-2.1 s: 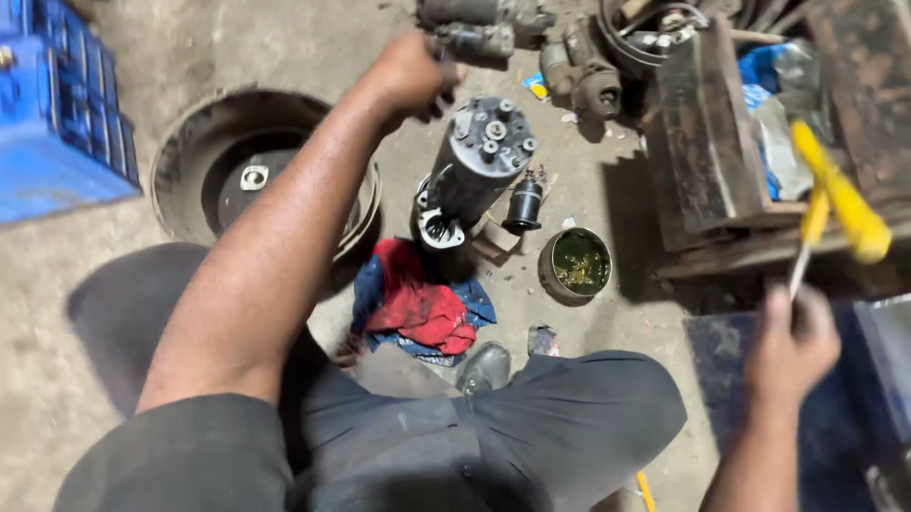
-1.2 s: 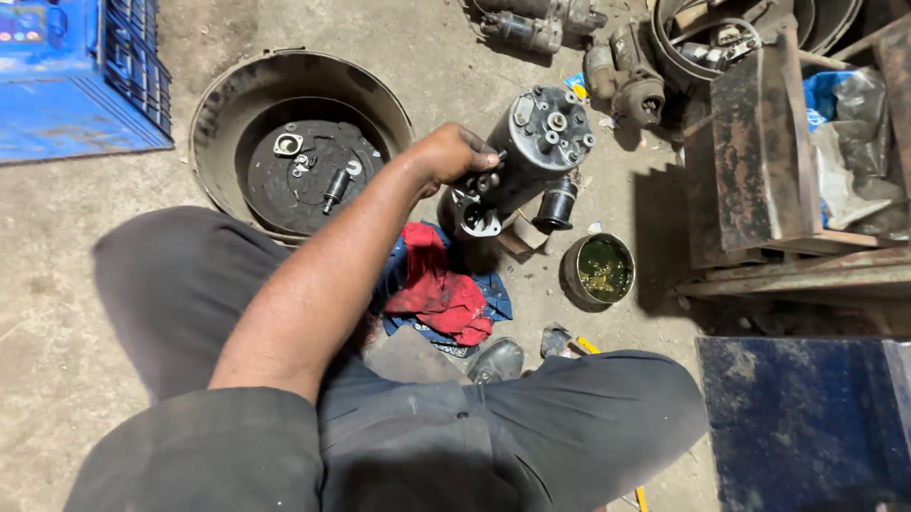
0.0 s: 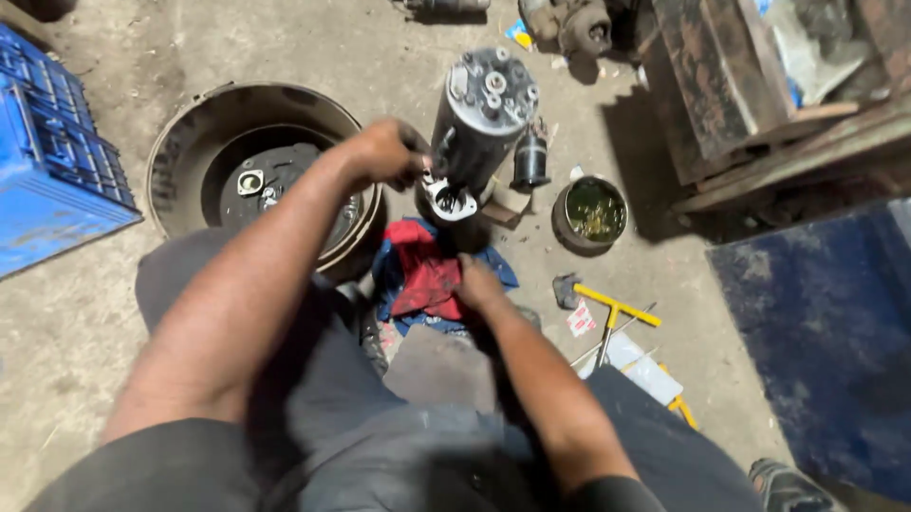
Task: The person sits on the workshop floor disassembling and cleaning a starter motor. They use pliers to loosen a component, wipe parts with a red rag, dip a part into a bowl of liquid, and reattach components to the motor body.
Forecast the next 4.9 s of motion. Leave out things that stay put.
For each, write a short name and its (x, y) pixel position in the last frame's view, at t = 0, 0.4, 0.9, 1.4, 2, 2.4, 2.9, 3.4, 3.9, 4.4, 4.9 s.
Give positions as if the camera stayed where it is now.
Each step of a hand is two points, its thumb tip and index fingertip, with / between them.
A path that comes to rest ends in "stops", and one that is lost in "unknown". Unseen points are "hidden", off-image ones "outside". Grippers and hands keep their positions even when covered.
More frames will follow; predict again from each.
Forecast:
red rag: (426, 273) (428, 272) (455, 262) (452, 216) (439, 269) (437, 208) (463, 299) stops
left hand: (429, 165)/(432, 169) (413, 244)/(384, 250) (426, 220)/(417, 227) (470, 163)/(456, 156) (453, 154)/(440, 154) (442, 165)/(447, 171) (436, 169)/(451, 171) (449, 170)/(452, 168) (449, 168)/(453, 159) (451, 178)/(454, 174) (458, 176)/(454, 176)
right hand: (454, 284)/(457, 270) (449, 274)/(443, 269) (460, 255)/(460, 244) (489, 196)/(481, 171) (454, 215)/(448, 209) (453, 176)/(451, 163) (460, 229)/(456, 230) (461, 179)/(459, 166) (459, 181)/(462, 168) (463, 182)/(462, 166) (454, 190)/(470, 162)

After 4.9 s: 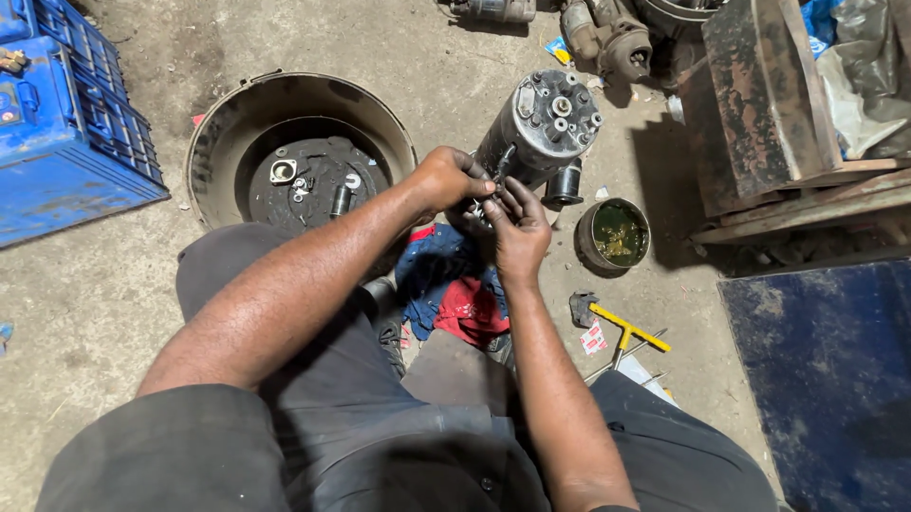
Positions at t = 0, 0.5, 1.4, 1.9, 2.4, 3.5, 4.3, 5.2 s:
pliers with pink-red handles: hidden hidden hidden hidden (607, 435) (814, 381) (550, 164) (543, 162)
left hand: (492, 189)/(487, 188) (493, 183)/(493, 180) (469, 163)/(475, 160) (463, 144)/(439, 131) (381, 165)/(383, 172) (473, 151)/(487, 141) (473, 144)/(477, 139) (486, 143)/(478, 138)
right hand: (488, 203)/(508, 177) (493, 198)/(497, 192) (706, 276)/(712, 246) (585, 427)/(597, 420) (588, 449)/(588, 447) (765, 400)/(754, 394) (589, 209)/(587, 165) (572, 188)/(588, 169)

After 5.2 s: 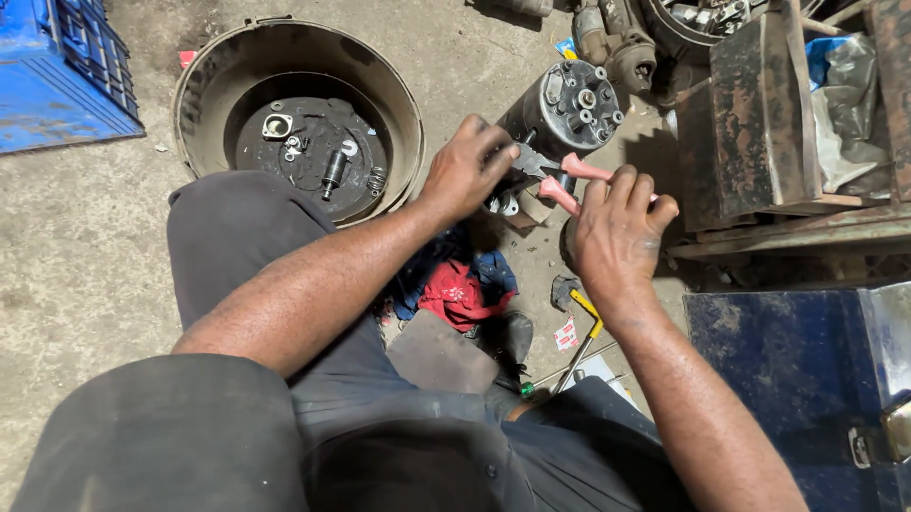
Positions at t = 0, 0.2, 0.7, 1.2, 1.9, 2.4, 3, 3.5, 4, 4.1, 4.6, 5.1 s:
pliers with pink-red handles: (562, 176) (561, 174) (564, 177) (563, 178) (558, 178) (541, 198) (545, 201) (553, 196) (552, 196) (552, 193) (537, 202) (510, 230)
left hand: (511, 150)/(502, 143) (492, 148)/(501, 148) (515, 166)/(529, 165) (517, 158)/(522, 165) (521, 151)/(536, 156) (523, 150)/(535, 146) (520, 153)/(534, 153) (523, 162)/(530, 159) (519, 161)/(530, 158) (520, 158)/(529, 155) (512, 152)/(523, 149) (508, 124)/(514, 141)
right hand: (591, 207)/(608, 191) (595, 202)/(609, 184) (602, 204)/(615, 191) (595, 215)/(599, 198) (587, 221)/(605, 207) (528, 248)/(553, 238) (560, 259)/(567, 245) (576, 250)/(575, 239) (580, 256)/(581, 227) (577, 251)/(585, 215) (553, 250)/(569, 234) (509, 260)/(499, 266)

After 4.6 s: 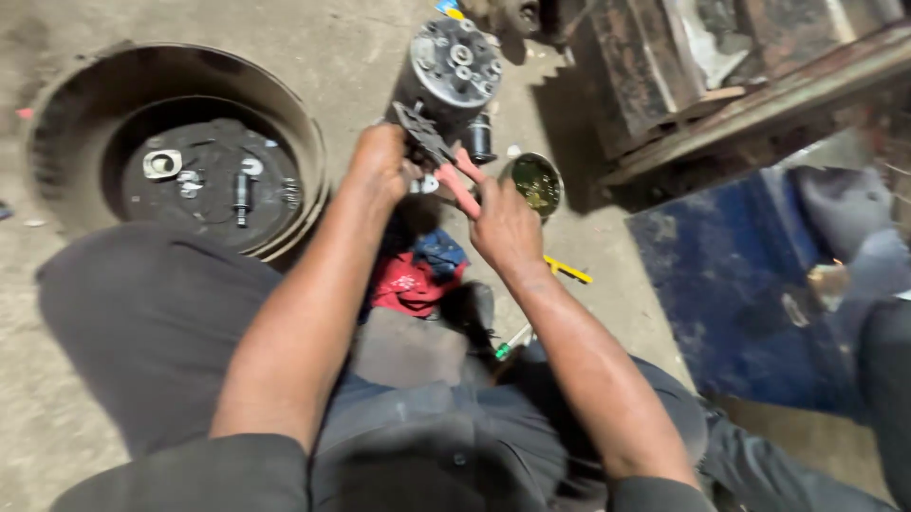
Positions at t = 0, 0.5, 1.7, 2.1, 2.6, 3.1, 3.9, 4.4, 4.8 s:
red rag: (407, 286) (407, 286) (407, 286) (407, 286) (407, 286) (432, 289) (428, 280) stops
pliers with pink-red handles: (448, 166) (427, 202) (494, 284) (601, 304) (587, 324) hidden hidden hidden hidden
dark grey piece of sandpaper: (512, 249) (512, 249) (512, 249) (512, 249) (512, 249) (511, 259) (375, 139) (373, 156) (371, 182)
left hand: (410, 125)/(420, 118) (396, 97)/(408, 113) (400, 143)/(401, 159) (374, 169)/(360, 201) (419, 274)/(383, 254) (409, 286)/(404, 279) (390, 133)/(383, 125) (396, 152)/(385, 139) (401, 188)/(389, 173)
right hand: (476, 208)/(486, 188) (433, 230)/(428, 239) (526, 295)/(524, 292) (618, 332)/(609, 330) (577, 331)/(584, 329) (531, 258)/(530, 252) (400, 138)/(390, 139) (399, 158)/(384, 147) (386, 191)/(380, 175)

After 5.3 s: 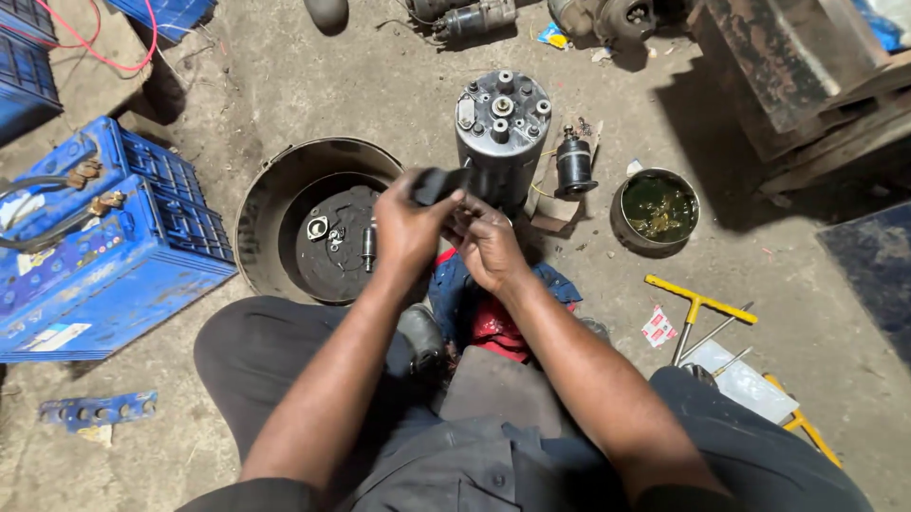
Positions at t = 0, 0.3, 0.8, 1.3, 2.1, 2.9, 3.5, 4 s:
dark grey piece of sandpaper: (437, 185) (428, 224) (408, 244) (435, 236) (400, 229) (442, 200) (444, 246) (462, 257)
left hand: (455, 192)/(430, 175) (442, 225)/(426, 214) (432, 253)/(415, 228) (456, 246)/(437, 218) (427, 242)/(408, 214) (452, 208)/(443, 195) (465, 263)/(460, 242) (477, 280)/(471, 258)
right hand: (463, 225)/(454, 195) (459, 230)/(449, 192) (458, 249)/(446, 203) (469, 250)/(457, 198) (464, 249)/(450, 203) (474, 208)/(473, 208) (484, 210)/(481, 209) (477, 273)/(481, 257)

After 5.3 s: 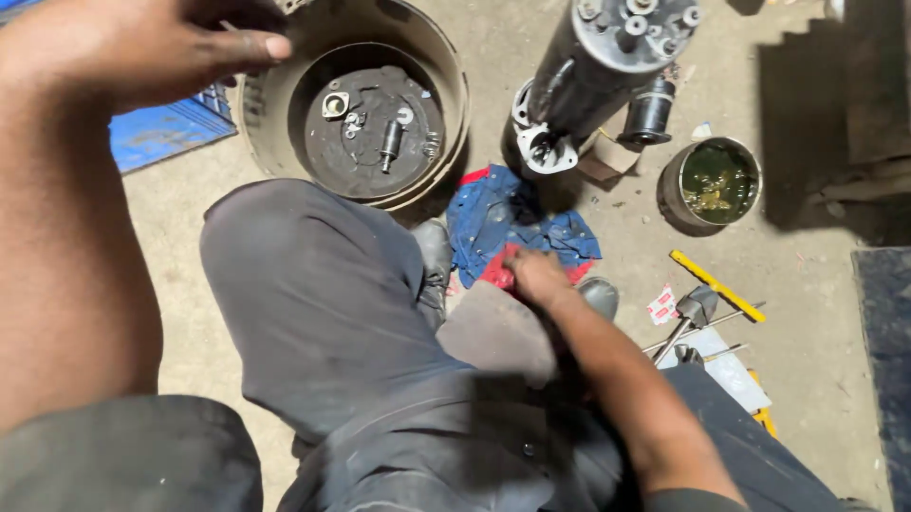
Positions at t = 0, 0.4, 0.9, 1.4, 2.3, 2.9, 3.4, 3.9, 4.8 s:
red rag: (505, 270) (471, 143) (532, 110) (526, 293) (507, 197) (523, 186) (517, 201) (517, 209) (571, 198)
dark cylindrical solenoid plunger: (390, 142) (390, 142) (390, 142) (390, 142) (470, 134) (468, 127) (470, 145) (466, 145) (470, 161)
left hand: (284, 42)/(269, 31) (465, 34)/(440, 81) (372, 43)/(450, 38) (404, 156)/(390, 132) (488, 142)/(481, 98) (493, 128)/(483, 118) (499, 149)/(490, 146) (493, 150)/(485, 148) (481, 150)/(475, 145)
right hand: (513, 283)/(505, 261) (527, 153)/(513, 109) (559, 92)/(545, 72) (537, 280)/(528, 267) (521, 177)/(513, 154) (520, 181)/(526, 154) (528, 200)/(537, 167) (529, 206)/(529, 177) (726, 229)/(728, 208)

